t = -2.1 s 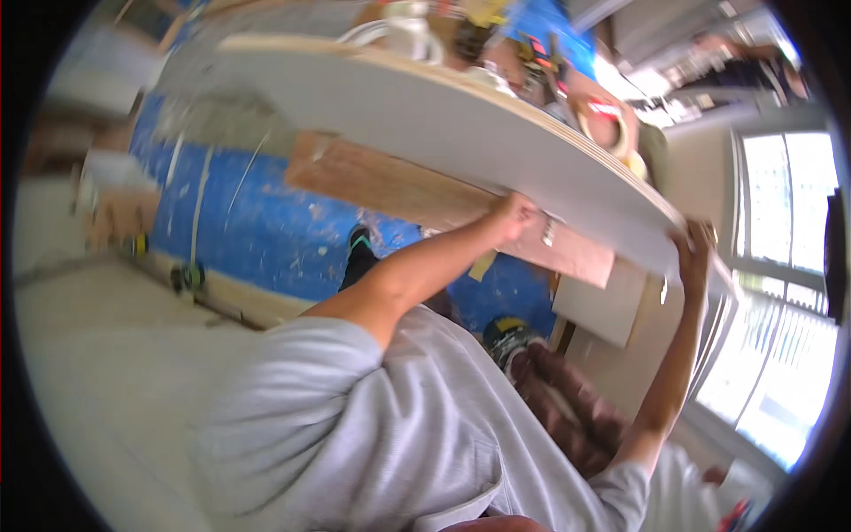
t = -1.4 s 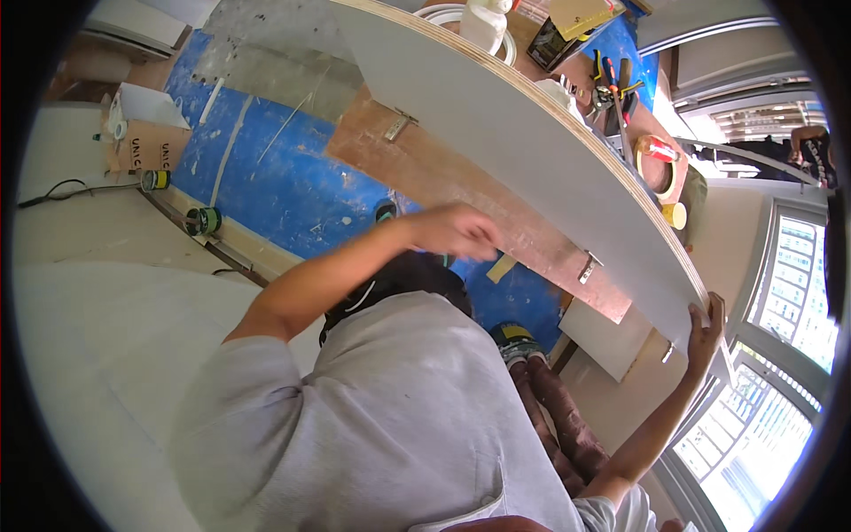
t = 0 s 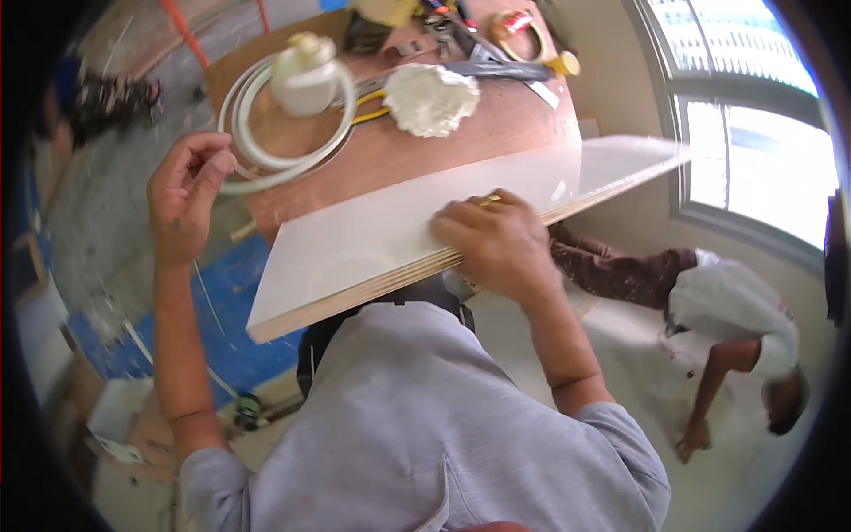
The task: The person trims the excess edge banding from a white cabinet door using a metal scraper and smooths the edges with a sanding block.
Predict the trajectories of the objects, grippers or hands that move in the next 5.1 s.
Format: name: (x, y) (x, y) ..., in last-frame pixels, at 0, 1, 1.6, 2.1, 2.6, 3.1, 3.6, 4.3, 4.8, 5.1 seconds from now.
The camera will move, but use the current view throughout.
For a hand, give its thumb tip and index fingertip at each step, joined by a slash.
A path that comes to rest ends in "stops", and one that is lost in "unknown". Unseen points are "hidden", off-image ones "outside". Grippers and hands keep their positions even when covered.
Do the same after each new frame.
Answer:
white plywood cabinet door: (465, 219) (572, 203) (539, 188) (561, 201) (564, 199) (571, 208) (570, 209) (462, 241) (321, 303) (301, 314)
crumpled white rag: (431, 100) (464, 125) (469, 154) (460, 156) (519, 136) (519, 136) (519, 136) (519, 136) hidden hidden
metal utility knife scraper: hidden (428, 90) (428, 90) (428, 90) (380, 78) (399, 64) (422, 49) (305, 218) (254, 337) (270, 318)
left hand: (228, 161)/(235, 148) (449, 143)/(466, 122) (480, 119)/(478, 115) (431, 173)/(447, 136) (366, 89)/(357, 82) (370, 72)/(363, 70) (398, 72)/(394, 67) (137, 179)/(100, 168) (266, 315)/(269, 306) (290, 306)/(292, 292)
right hand: (459, 254)/(444, 235) (459, 328)/(459, 309) (435, 316)/(432, 298) (460, 312)/(451, 290) (462, 309)/(444, 280) (468, 320)/(453, 294) (467, 314)/(448, 289) (457, 242)/(402, 229) (291, 289)/(232, 251) (283, 293)/(264, 292)

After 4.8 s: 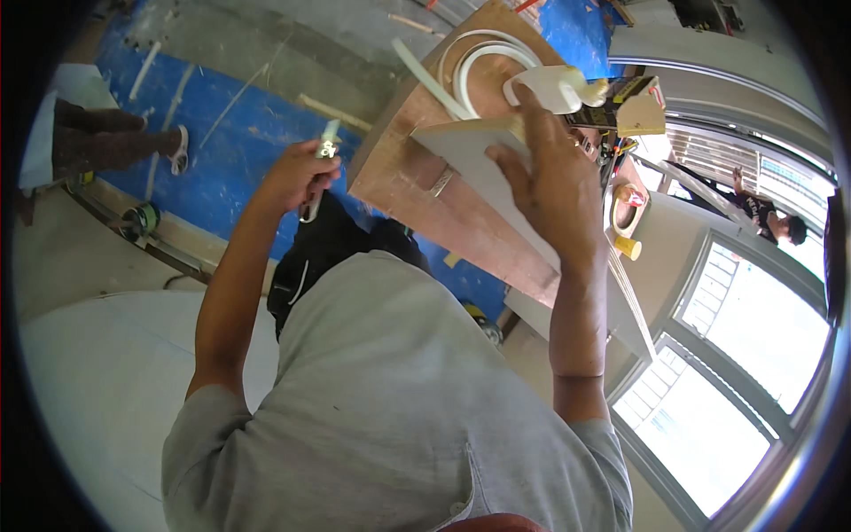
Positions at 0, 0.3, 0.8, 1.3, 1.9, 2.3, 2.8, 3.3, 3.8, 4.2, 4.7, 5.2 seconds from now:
white plywood cabinet door: (512, 186) (497, 174) (450, 131) (452, 126) (456, 127) (456, 128) (454, 131) (449, 134) (494, 179) (507, 194) (494, 192) (483, 186)
metal utility knife scraper: (324, 152) (350, 159) (367, 152) (400, 134) (405, 133) (405, 134) (402, 141) (389, 158) (390, 129) (402, 143) stops
left hand: (335, 155)/(339, 154) (355, 175)/(366, 169) (365, 183)/(370, 150) (394, 178)/(404, 143) (393, 180)/(398, 151) (395, 180)/(398, 151) (388, 185)/(394, 154) (386, 194)/(386, 163) (398, 150)/(397, 143) (395, 165)/(397, 153) (391, 170)/(393, 159) (393, 173)/(394, 166)
right hand: (502, 157)/(524, 97) (508, 151)/(482, 134) (520, 172)/(496, 181) (518, 171)/(499, 178) (531, 175)/(504, 172) (528, 179)/(504, 172) (523, 189)/(499, 177) (513, 189)/(490, 183) (501, 163)/(493, 167) (506, 156)/(503, 165) (515, 162)/(505, 169) (517, 167)/(500, 173)

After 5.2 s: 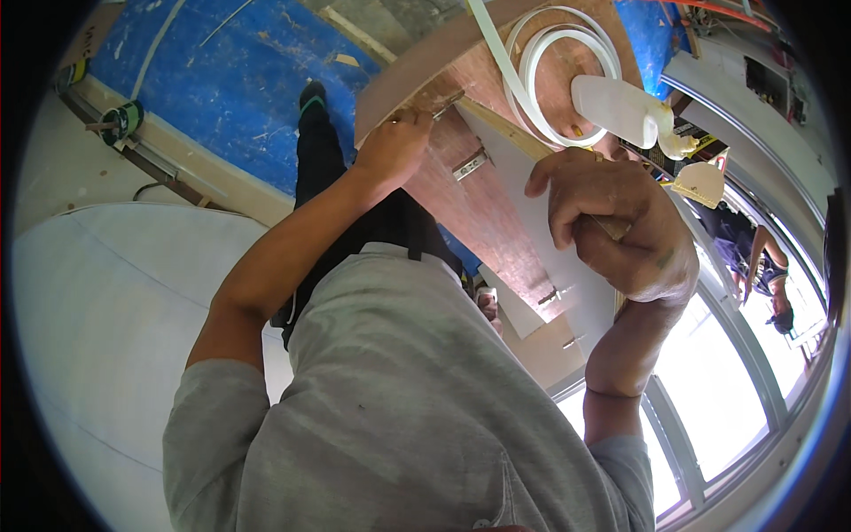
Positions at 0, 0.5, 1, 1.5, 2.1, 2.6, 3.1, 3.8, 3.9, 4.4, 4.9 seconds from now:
white plywood cabinet door: (552, 246) (555, 244) (578, 266) (573, 287) (565, 292) (560, 286) (555, 273) (552, 235) (554, 233) (554, 240) (550, 242)
metal utility knife scraper: (440, 108) (409, 133) (442, 84) (441, 79) (422, 83) (439, 83) (446, 70) (460, 85) (463, 88) (453, 78) (467, 96)
left hand: (415, 134)/(419, 125) (398, 156)/(402, 135) (433, 107)/(439, 91) (444, 96)/(448, 89) (440, 116)/(446, 90) (445, 100)/(446, 87) (455, 92)/(456, 92) (454, 103)/(451, 100) (453, 103)/(450, 99) (445, 81)/(438, 80) (452, 107)/(448, 98)
right hand: (600, 241)/(580, 242) (590, 234)/(572, 238) (589, 217)/(577, 217) (598, 218)/(592, 221) (592, 207)/(586, 211) (607, 207)/(597, 213) (609, 212)/(596, 219) (622, 230)/(597, 237) (619, 229)/(596, 239) (617, 231)/(593, 240) (617, 236)/(593, 240)

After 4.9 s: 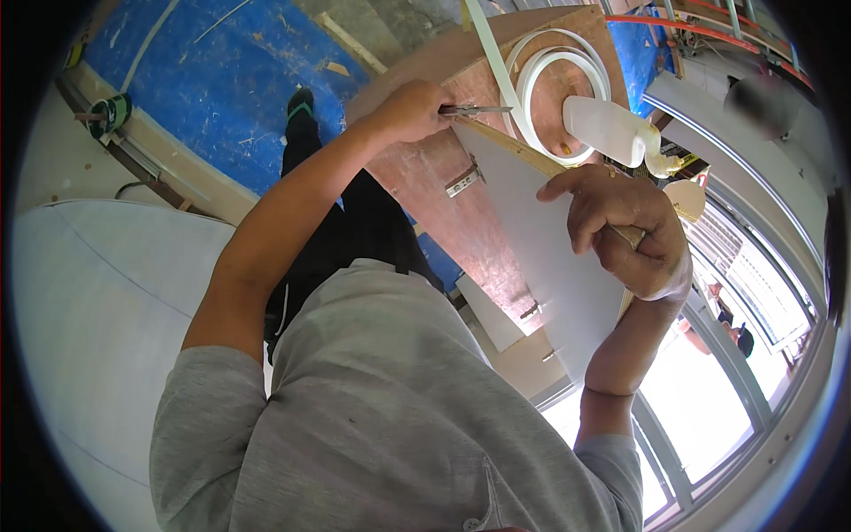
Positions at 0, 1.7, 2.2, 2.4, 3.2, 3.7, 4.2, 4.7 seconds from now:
white plywood cabinet door: (552, 253) (563, 254) (604, 279) (617, 306) (567, 298) (562, 307) (572, 343) (577, 336)
metal utility knife scraper: (463, 110) (463, 137) (530, 114) (585, 178) (551, 118) (578, 122) (586, 79) (539, 60)
left hand: (448, 121)/(444, 112) (458, 149)/(479, 118) (553, 186)/(589, 149) (598, 250)/(618, 177) (593, 147)/(584, 105) (630, 141)/(599, 118) (654, 90)/(606, 63) (631, 52)/(585, 31)
right hand: (613, 247)/(592, 250) (611, 220)/(583, 204) (741, 153)/(735, 125) (733, 143)/(730, 114) (717, 335)/(731, 329) (554, 372)/(555, 370) (586, 376)/(572, 372) (599, 365)/(589, 363)

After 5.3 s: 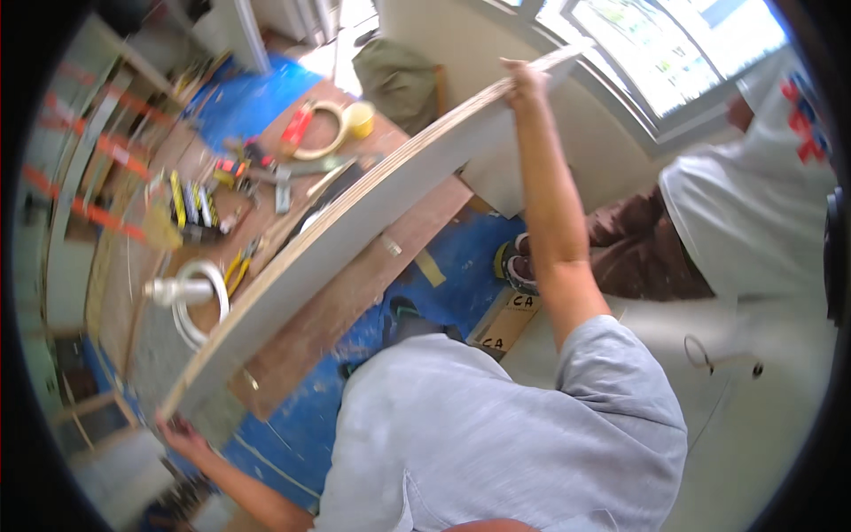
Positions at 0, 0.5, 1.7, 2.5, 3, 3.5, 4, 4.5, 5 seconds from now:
white plywood cabinet door: (366, 206) (333, 250) (196, 514) (125, 264) (93, 163) hidden hidden (62, 412) (190, 328)
metal utility knife scraper: (173, 426) (176, 422) (314, 495) (291, 391) (292, 374) hidden hidden hidden (124, 422)
left hand: (155, 419)/(157, 409) (154, 413)/(162, 410) (310, 493)/(300, 475) (283, 387)/(268, 373) (280, 372)/(283, 363) unknown
right hand: (504, 62)/(523, 66) (534, 67)/(534, 68) unknown

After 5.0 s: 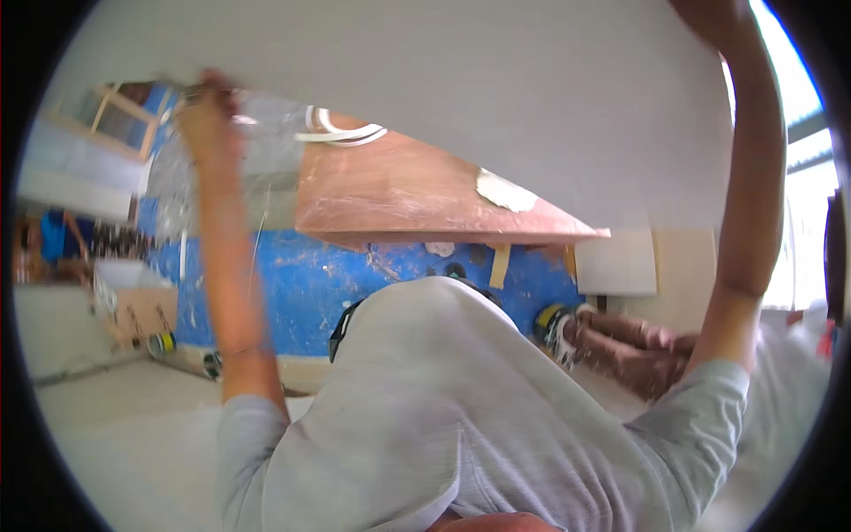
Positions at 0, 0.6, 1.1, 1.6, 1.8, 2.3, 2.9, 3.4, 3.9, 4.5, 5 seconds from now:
white plywood cabinet door: (492, 73) (391, 144) (500, 199) (474, 220) (466, 213) (376, 188) (428, 201) (356, 167) (269, 174) (254, 178) (246, 180)
metal utility knife scraper: (197, 92) (379, 204) (412, 251) (429, 261) (436, 266) (235, 277) (240, 243) (278, 222) (283, 255) (279, 234) (286, 234)
left hand: (195, 83)/(203, 94) (383, 184)/(383, 186) (405, 223)/(404, 222) (423, 215)/(436, 213) (411, 228)/(419, 231) (233, 263)/(232, 259) (247, 229)/(250, 226) (282, 211)/(290, 209) (285, 256)/(283, 251) (275, 253)/(274, 231) (277, 257)/(281, 233)
right hand: outside (534, 135)/(551, 112) (557, 185)/(573, 163) (578, 214)/(588, 189) (580, 201)/(592, 180) (457, 188)/(454, 151) (438, 193)/(453, 172) (419, 158)/(427, 123) (272, 181)/(276, 143) (261, 181)/(257, 154) (254, 183)/(243, 168)

